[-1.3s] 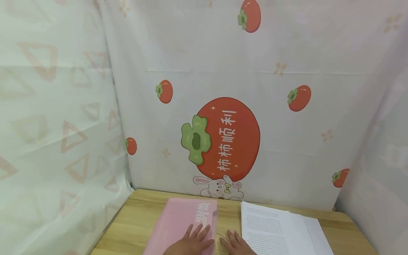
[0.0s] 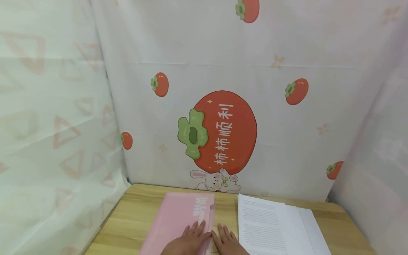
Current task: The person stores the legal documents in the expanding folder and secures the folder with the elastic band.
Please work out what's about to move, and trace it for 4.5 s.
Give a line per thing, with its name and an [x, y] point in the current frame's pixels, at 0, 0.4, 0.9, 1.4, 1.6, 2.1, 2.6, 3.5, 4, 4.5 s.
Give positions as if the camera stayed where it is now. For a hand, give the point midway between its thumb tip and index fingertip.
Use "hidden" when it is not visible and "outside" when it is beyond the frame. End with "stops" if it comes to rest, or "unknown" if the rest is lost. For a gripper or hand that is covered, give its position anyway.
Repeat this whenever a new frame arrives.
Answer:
left hand: [211, 250] [212, 249] [210, 254] outside outside [205, 254] [202, 246] [201, 233] [196, 226] [190, 223]

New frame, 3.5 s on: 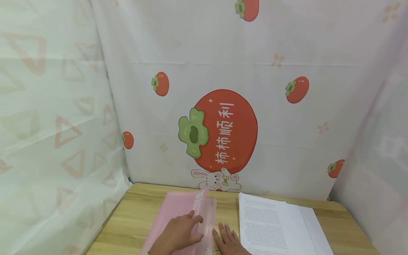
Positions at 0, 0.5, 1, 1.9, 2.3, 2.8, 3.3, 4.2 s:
left hand: [202, 232] [197, 225] [191, 221] [189, 216] stops
right hand: [211, 247] [211, 247] [211, 247] [211, 247] [210, 247] [228, 236] [265, 239] [284, 249]

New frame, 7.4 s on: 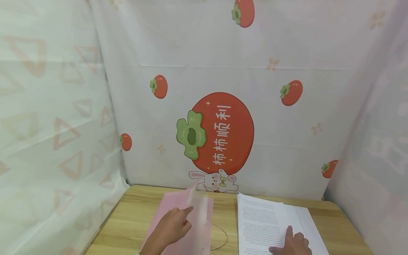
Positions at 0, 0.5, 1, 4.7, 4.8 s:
sheaf of printed white documents: [263, 226] [263, 226] [262, 225] [240, 227] [239, 227]
right hand: [283, 245] [283, 245] [283, 245] [263, 236] [262, 235]

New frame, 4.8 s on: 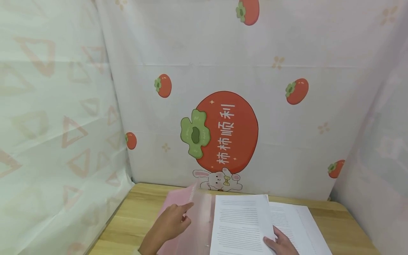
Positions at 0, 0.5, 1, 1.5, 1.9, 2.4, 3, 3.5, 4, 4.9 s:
sheaf of printed white documents: [242, 226] [237, 224] [234, 223] [239, 221] [240, 220] [238, 222] [230, 225] [226, 225] [224, 224] [220, 224]
right hand: [265, 235] [260, 232] [257, 230] [261, 225] [262, 222] [260, 223] [252, 228] [247, 226] [245, 223] [241, 224]

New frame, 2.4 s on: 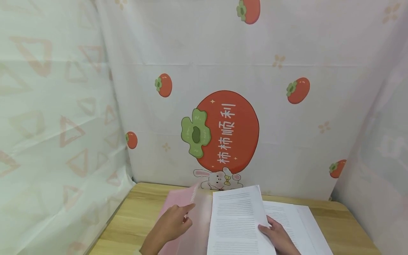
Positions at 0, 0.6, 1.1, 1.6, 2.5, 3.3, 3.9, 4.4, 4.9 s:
sheaf of printed white documents: [238, 222] [231, 225] [227, 225] [225, 224] [220, 224] [223, 224] [219, 225] [218, 225] [216, 227]
right hand: [260, 223] [253, 228] [247, 226] [246, 223] [242, 223] [244, 225] [240, 228] stops

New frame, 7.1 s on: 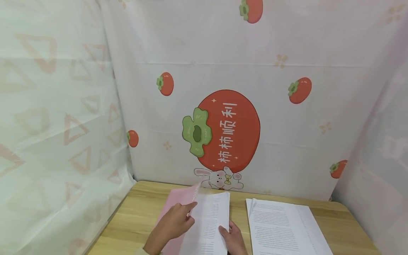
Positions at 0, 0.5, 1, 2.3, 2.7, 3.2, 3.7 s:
right hand: [222, 224] [221, 225] [223, 237] [218, 235] [214, 234] [209, 233] [205, 232]

